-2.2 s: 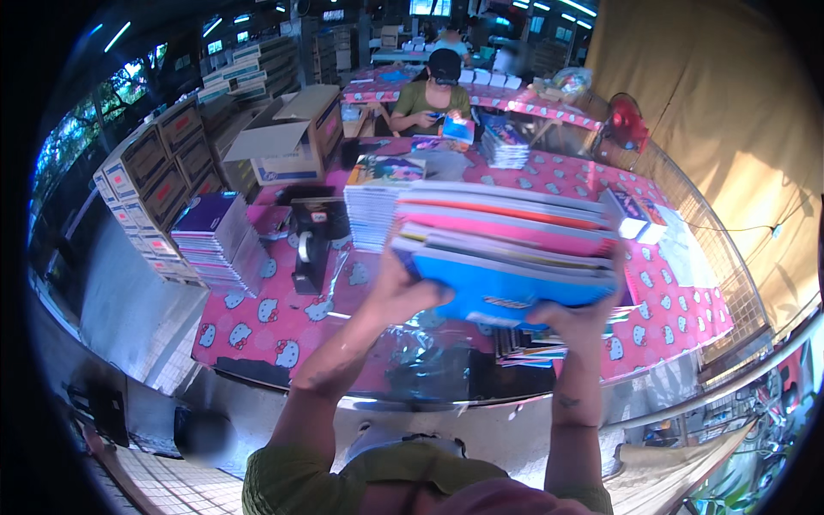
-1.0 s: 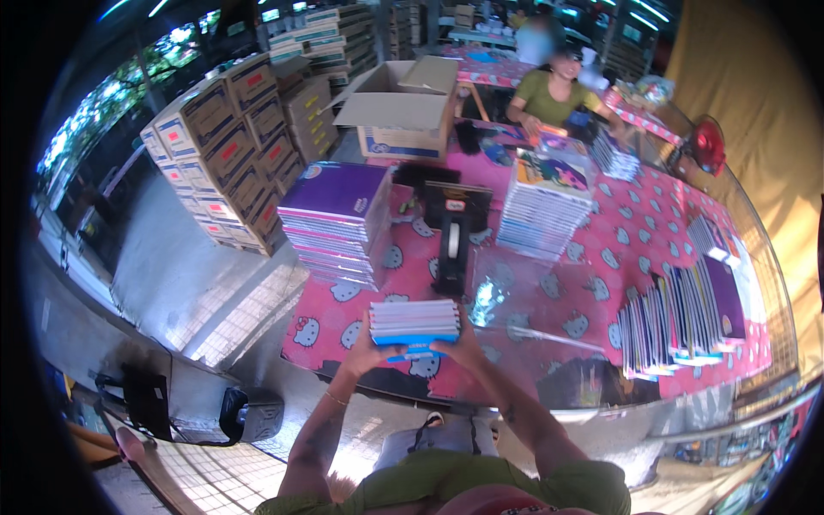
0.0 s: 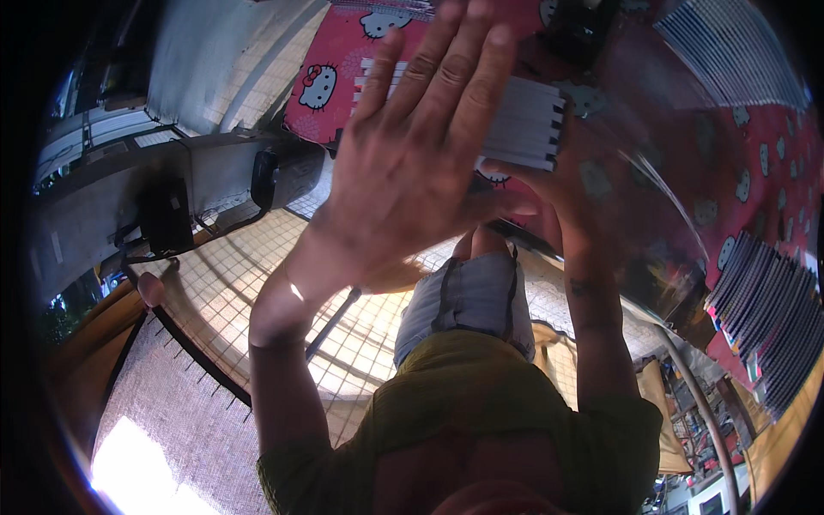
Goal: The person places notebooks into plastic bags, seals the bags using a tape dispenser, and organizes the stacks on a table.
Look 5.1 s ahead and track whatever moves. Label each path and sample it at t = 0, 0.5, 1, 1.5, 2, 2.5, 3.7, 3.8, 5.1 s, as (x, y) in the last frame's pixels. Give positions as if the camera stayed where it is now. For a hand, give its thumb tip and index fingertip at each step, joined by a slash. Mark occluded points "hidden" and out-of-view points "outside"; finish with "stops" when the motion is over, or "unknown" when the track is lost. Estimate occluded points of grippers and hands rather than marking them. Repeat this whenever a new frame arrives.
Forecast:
stack of spiral notebooks with blue and purple covers: (515, 122) (568, 169) (683, 207) (677, 203) (682, 202) (677, 195) (691, 221) (691, 221) (665, 187)
clear plastic wrapping sheet: (644, 193) (644, 193) (644, 193) (644, 193) (644, 193) (644, 193) (658, 234) (660, 239) (703, 184)
left hand: (497, 184)/(498, 45) (494, 194)/(449, 101) (676, 191)/(642, 156) (651, 168)/(621, 142) (641, 197)/(631, 149) (623, 196)/(640, 140) (611, 196)/(611, 178) (615, 189)/(612, 168) (713, 128)/(723, 122)
right hand: (478, 176)/(524, 80) (584, 220)/(667, 130) (692, 244)/(692, 220) (696, 240)/(687, 230) (692, 243)/(692, 228) (677, 240)/(686, 224) (678, 285)/(685, 277) (694, 284)/(698, 277) (624, 243)/(652, 217)

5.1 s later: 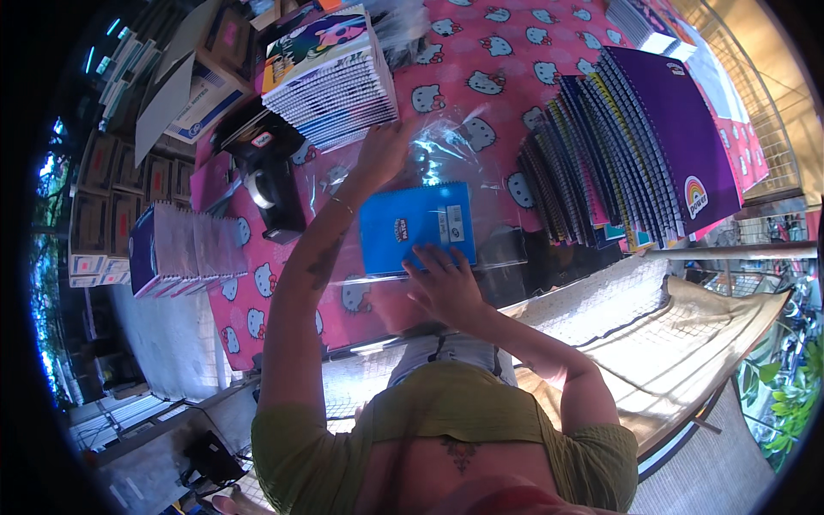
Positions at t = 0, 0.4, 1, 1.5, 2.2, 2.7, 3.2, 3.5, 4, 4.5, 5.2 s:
stack of spiral notebooks with blue and purple covers: (417, 228) (417, 228) (421, 225) (415, 220) (414, 222) (414, 225) (412, 223) (417, 225) (406, 225) (358, 253) (352, 261)
clear plastic wrapping sheet: (431, 193) (408, 221) (407, 236) (405, 230) (390, 239) (394, 240) (407, 232) (413, 231) (404, 232) (352, 248) (343, 252)
left hand: (409, 146)/(408, 133) (408, 163)/(408, 155) (427, 240)/(425, 227) (417, 236)/(416, 217) (282, 235)/(276, 228) (283, 244)/(286, 244) (422, 223)/(409, 233) (422, 236)/(398, 242) (397, 272)/(393, 253) (235, 245)/(205, 235) (275, 219)/(261, 215)
right hand: (415, 297)/(408, 265) (407, 288)/(407, 254) (412, 279)/(409, 244) (412, 269)/(422, 221) (445, 265)/(434, 225) (446, 267)/(436, 229) (440, 270)/(432, 237) (431, 268)/(431, 234) (418, 151)/(429, 161) (404, 242)/(386, 165) (337, 264)/(334, 236)

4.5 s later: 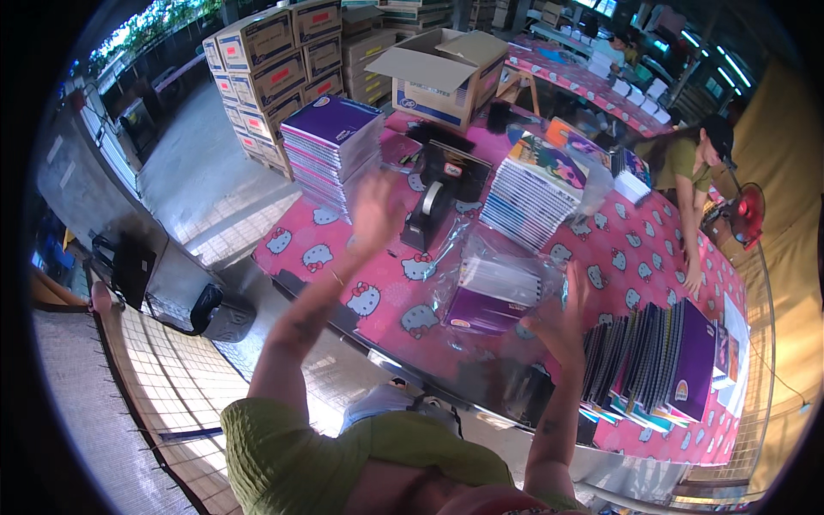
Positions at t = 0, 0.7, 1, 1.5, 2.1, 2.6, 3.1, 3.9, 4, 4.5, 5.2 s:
left hand: (402, 203)/(399, 174) (423, 221)/(415, 208) (421, 225)/(421, 227) (461, 244)/(470, 235) (503, 254)/(506, 251) (509, 264)/(506, 225) (481, 268)/(484, 248) (490, 273)/(491, 258) (500, 270)/(499, 263) (419, 219)/(418, 222) (499, 265)/(498, 264)
right hand: (525, 315)/(557, 270) (485, 288)/(496, 274) (478, 276)/(496, 260) (474, 272)/(491, 254) (529, 314)/(542, 286) (511, 296)/(514, 267) (511, 277)/(506, 248) (509, 286)/(515, 268) (510, 285)/(514, 271) (520, 278)/(521, 274) (516, 277)/(519, 269)

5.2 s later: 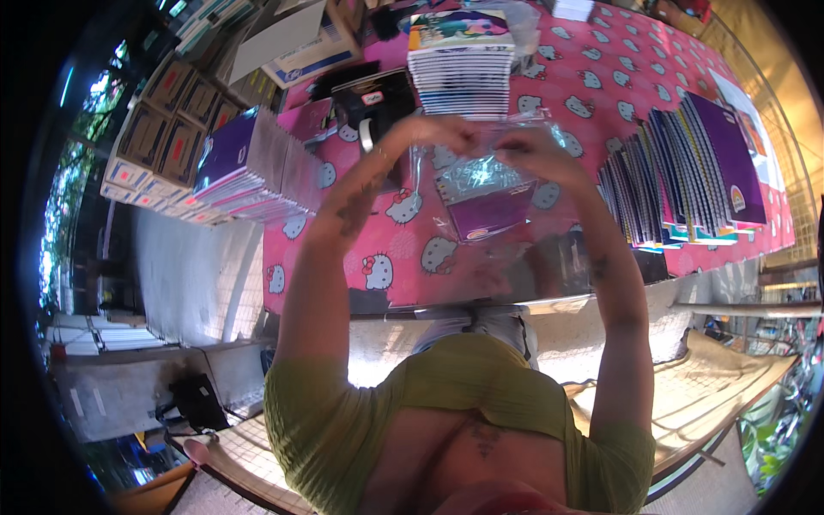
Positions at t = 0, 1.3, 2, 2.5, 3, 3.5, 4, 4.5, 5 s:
stack of spiral notebooks with blue and purple covers: (487, 196) (508, 221) (512, 220) (509, 238) (487, 249) (487, 240) (516, 227) (505, 221) (514, 221)
clear plastic wrapping sheet: (484, 178) (502, 210) (507, 202) (505, 219) (491, 230) (490, 216) (516, 207) (500, 205) (514, 204)
left hand: (474, 158)/(472, 157) (500, 200)/(479, 147) (470, 211)/(451, 169) (370, 165)/(368, 165) (366, 178)/(362, 175) (468, 189)/(479, 177) (509, 185)/(515, 179) (482, 183)/(488, 176) (520, 184)/(518, 128)
right hand: (498, 160)/(496, 149) (506, 199)/(499, 194) (532, 223)/(530, 176) (489, 205)/(494, 170) (471, 230)/(474, 194) (495, 232)/(493, 203) (550, 242)/(558, 201) (531, 252)/(518, 219) (531, 218)/(528, 178)

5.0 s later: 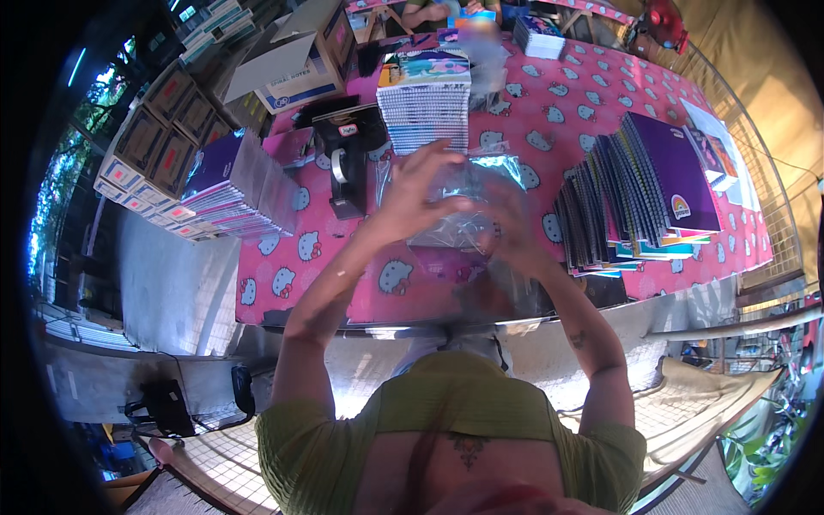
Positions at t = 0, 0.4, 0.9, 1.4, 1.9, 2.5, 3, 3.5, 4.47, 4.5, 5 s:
left hand: (457, 207)/(455, 157) (423, 177)/(436, 169) (429, 185)/(442, 176) (453, 233)/(464, 212) (437, 216)/(447, 198) (435, 246)/(443, 218) (446, 236)/(450, 206) (452, 196)/(451, 195) (348, 190)/(345, 190) (372, 186)/(369, 182) (430, 207)/(447, 195)
right hand: (472, 240)/(470, 204) (452, 201)/(449, 190) (455, 203)/(453, 194) (455, 198)/(451, 164) (472, 219)/(466, 195) (469, 254)/(457, 214) (462, 229)/(463, 215) (465, 213)/(466, 194) (469, 211)/(480, 192) (468, 211)/(479, 192) (477, 228)/(495, 186)

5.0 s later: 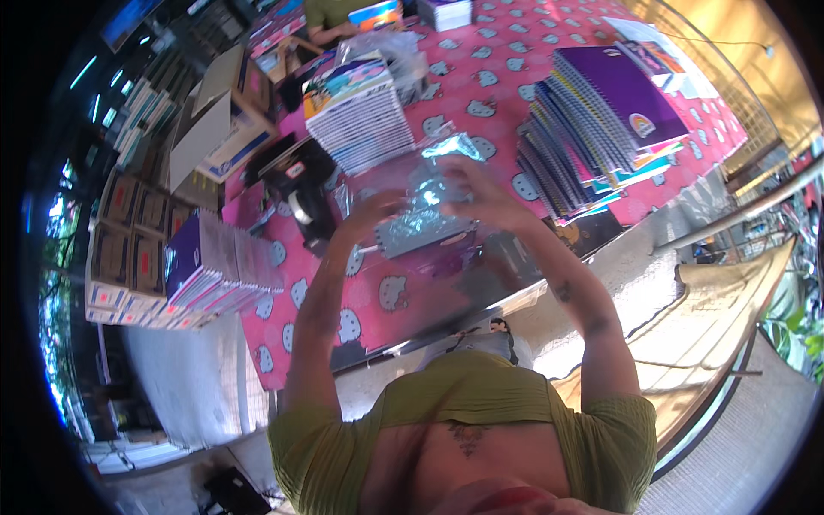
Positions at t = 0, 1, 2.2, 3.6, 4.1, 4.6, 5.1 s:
stack of spiral notebooks with blue and purple covers: (427, 234) (170, 266) (170, 255) stops
clear plastic wrapping sheet: (425, 224) (174, 260) stops
stack of spiral notebooks with purple and blue covers: (621, 100) (618, 84) (477, 187) (305, 316) (309, 311) (433, 238) (436, 228)
left hand: (396, 214)/(408, 196) (159, 267)/(168, 302) (457, 251)/(444, 236) (298, 341)/(241, 314) (306, 330)/(270, 306) (406, 241)/(402, 238) (401, 235)/(389, 243)
right hand: (448, 219)/(450, 171) (647, 77)/(644, 73) (562, 91)/(489, 87) (311, 336)/(297, 292) (313, 326)/(296, 273) (467, 238)/(464, 236) (476, 223)/(477, 228)

